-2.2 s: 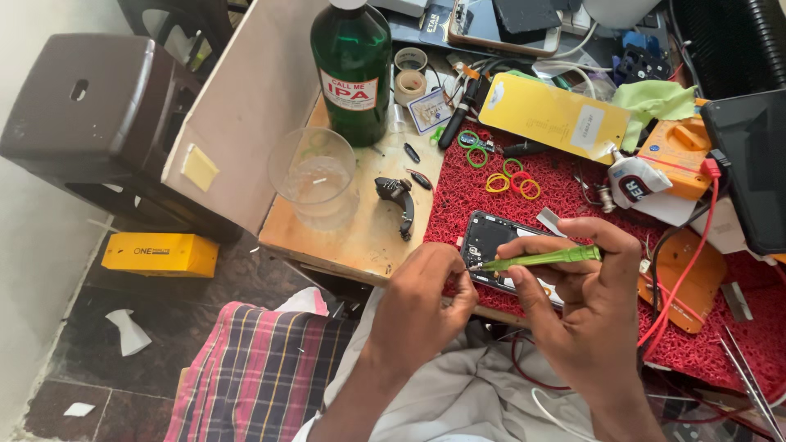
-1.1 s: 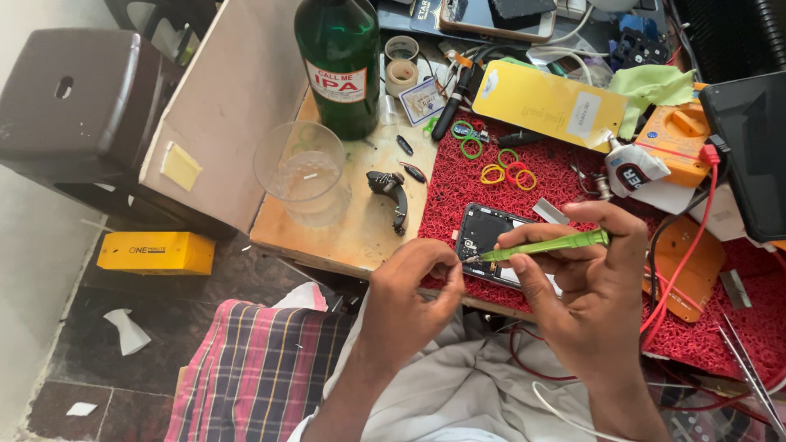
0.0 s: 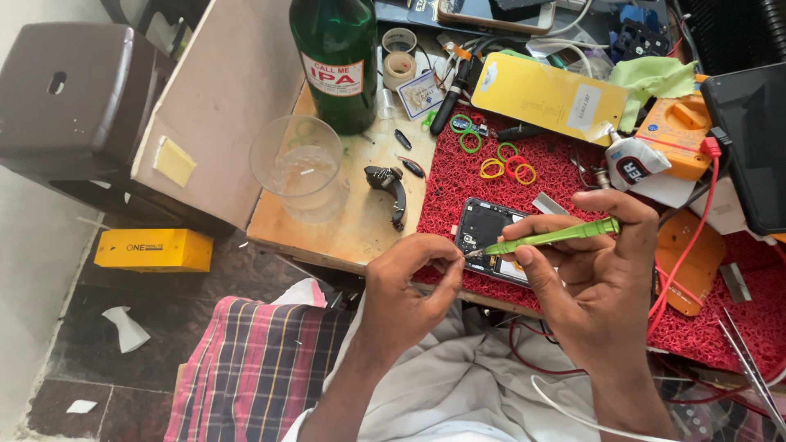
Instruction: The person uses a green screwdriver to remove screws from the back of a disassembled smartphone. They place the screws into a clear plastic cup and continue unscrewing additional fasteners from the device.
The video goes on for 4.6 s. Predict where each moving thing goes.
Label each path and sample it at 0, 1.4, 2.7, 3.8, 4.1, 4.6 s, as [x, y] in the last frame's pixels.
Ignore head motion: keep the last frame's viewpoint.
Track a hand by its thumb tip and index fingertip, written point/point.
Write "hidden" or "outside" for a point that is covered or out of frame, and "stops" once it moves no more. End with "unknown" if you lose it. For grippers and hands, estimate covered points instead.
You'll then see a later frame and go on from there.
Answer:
green screwdriver: [548, 238] [531, 226] [523, 226] [475, 245] [481, 241] [473, 252]
left hand: [458, 263]/[454, 253] [443, 277]/[437, 266] [441, 272]/[437, 261] [409, 272]/[399, 261] [405, 216]/[393, 209] [440, 285]/[416, 228]
right hand: [521, 249]/[577, 204] [508, 239]/[554, 190] [503, 238]/[540, 188] [464, 269]/[471, 235] [460, 264]/[477, 224] [469, 266]/[468, 224]

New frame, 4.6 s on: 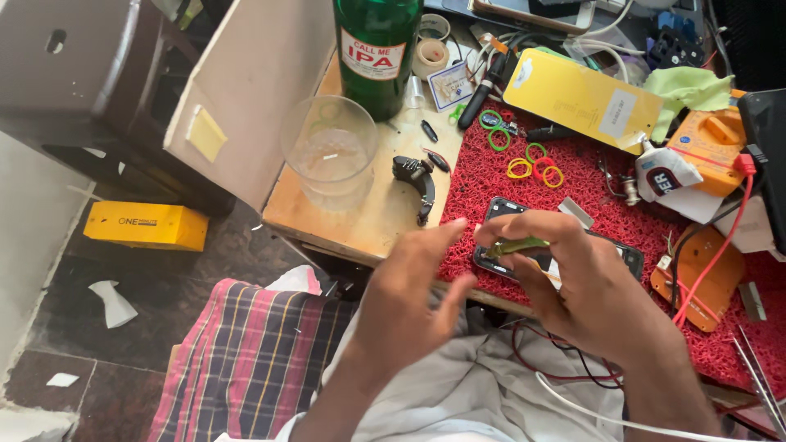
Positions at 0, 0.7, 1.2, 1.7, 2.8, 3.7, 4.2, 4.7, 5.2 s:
green screwdriver: [516, 246] [514, 243] [512, 243] [514, 253] [610, 220] [612, 229] [618, 243] [622, 253] [621, 261]
left hand: [475, 277]/[461, 216] [501, 282]/[469, 174] [532, 293]/[470, 167] [517, 280]/[464, 175] [436, 191]/[431, 188] [430, 197]/[429, 200] [491, 267]/[482, 257] stops
right hand: [506, 260]/[517, 217] [516, 257]/[526, 229] [501, 280]/[521, 224] [502, 261]/[530, 238] [579, 227]/[650, 190] [582, 238]/[654, 194] [584, 250]/[676, 202] [585, 262]/[679, 213] [577, 271]/[672, 231]

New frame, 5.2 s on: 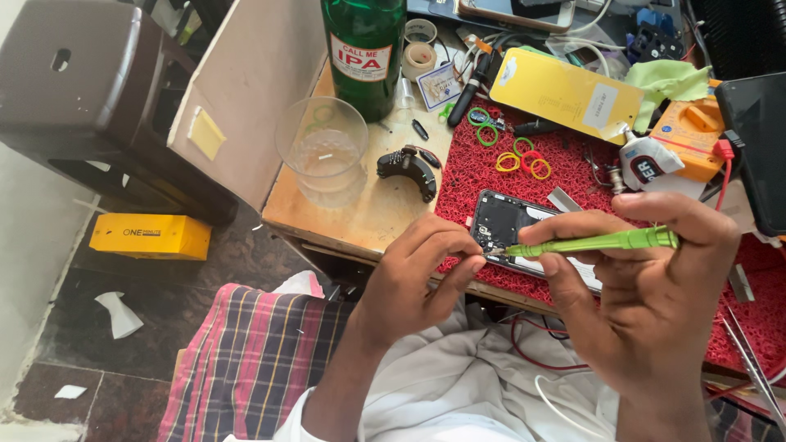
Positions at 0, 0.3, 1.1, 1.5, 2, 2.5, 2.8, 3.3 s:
green screwdriver: [589, 243] [587, 234] [551, 193] [544, 198] [538, 201] [514, 211] [520, 201] [504, 214]
right hand: [551, 256]/[632, 212] [551, 247]/[633, 197] [526, 201]/[576, 158] [518, 207]/[567, 160] [513, 213]/[553, 165] [484, 220]/[522, 181] [483, 213]/[526, 176] [493, 234]/[505, 198]

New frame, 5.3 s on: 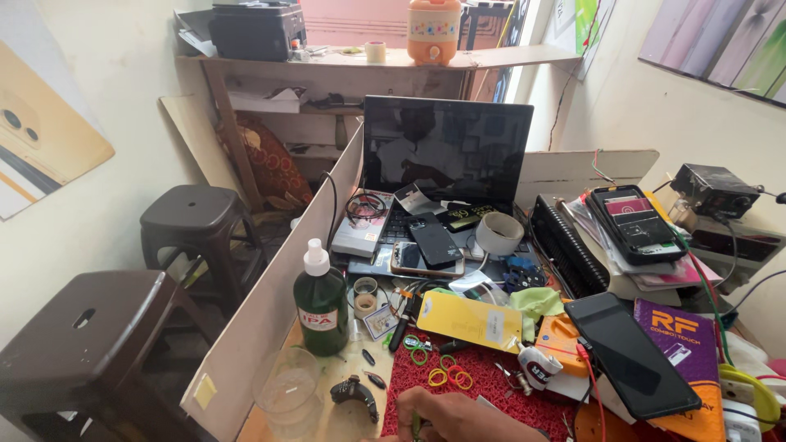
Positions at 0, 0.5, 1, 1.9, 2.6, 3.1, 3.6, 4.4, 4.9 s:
green screwdriver: [416, 425] [419, 413] [421, 424] [425, 436] [476, 395] [483, 397] [479, 400] [467, 401] [470, 403]
right hand: outside/[412, 420] [430, 433]/[419, 418] [421, 436]/[420, 411] [424, 430]/[425, 405] [469, 405]/[485, 374] [472, 407]/[490, 378] [470, 411]/[487, 382] [458, 414]/[474, 381] [461, 415]/[477, 382]

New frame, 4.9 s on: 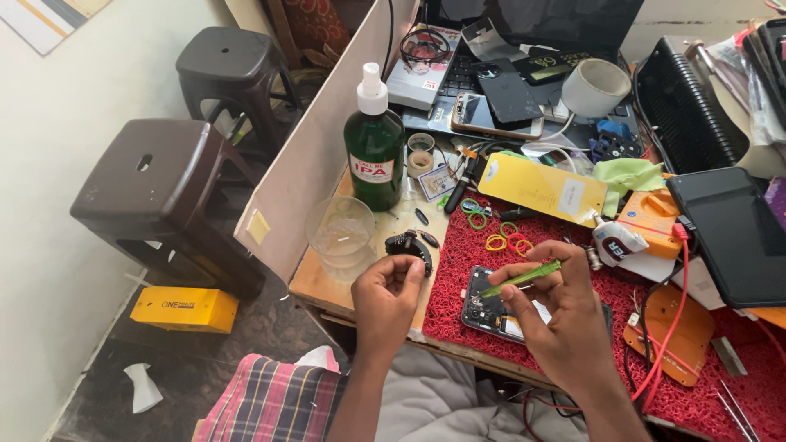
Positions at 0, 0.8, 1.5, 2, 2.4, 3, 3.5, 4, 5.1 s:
green screwdriver: [519, 280] [540, 284] [555, 298] [554, 297] [546, 316] [550, 314] [553, 309] [542, 292] [526, 280]
left hand: [419, 263]/[422, 265] [416, 281]/[426, 287] [456, 300]/[467, 301] [458, 299]/[469, 301] [459, 302]/[471, 308] [463, 304]/[476, 308] [462, 303]/[475, 307] [480, 332]/[458, 283] [482, 336]/[457, 281]
right hand: [507, 291]/[531, 261] [523, 293]/[564, 260] [529, 309]/[584, 277] [529, 310]/[582, 277] [525, 327]/[564, 302] [527, 327]/[571, 298] [531, 319]/[580, 292] [529, 305]/[557, 271] [516, 290]/[539, 258]

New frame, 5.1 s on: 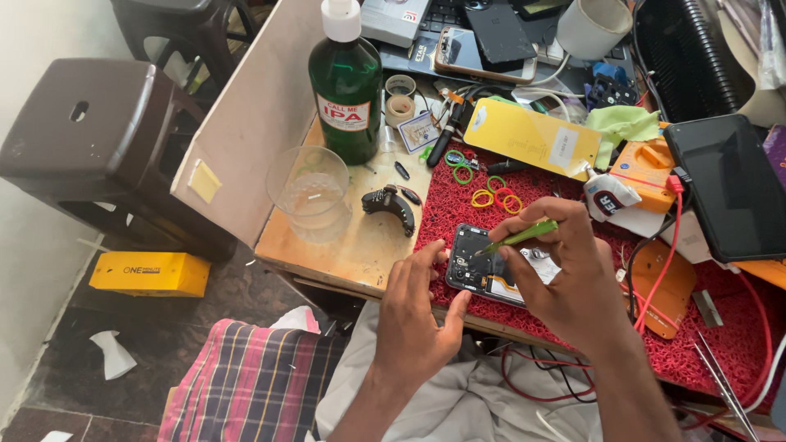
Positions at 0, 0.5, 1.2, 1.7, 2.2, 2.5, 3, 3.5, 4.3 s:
green screwdriver: [516, 238] [509, 241] [506, 242] [506, 237] [499, 243] [500, 232] [495, 237] stops
right hand: [504, 249]/[531, 214] [496, 252]/[520, 218] [495, 254]/[514, 221] [480, 246]/[509, 213] [475, 247]/[501, 228] [474, 247]/[496, 215] [477, 249]/[491, 215] [475, 252]/[487, 222] [498, 260]/[496, 223]

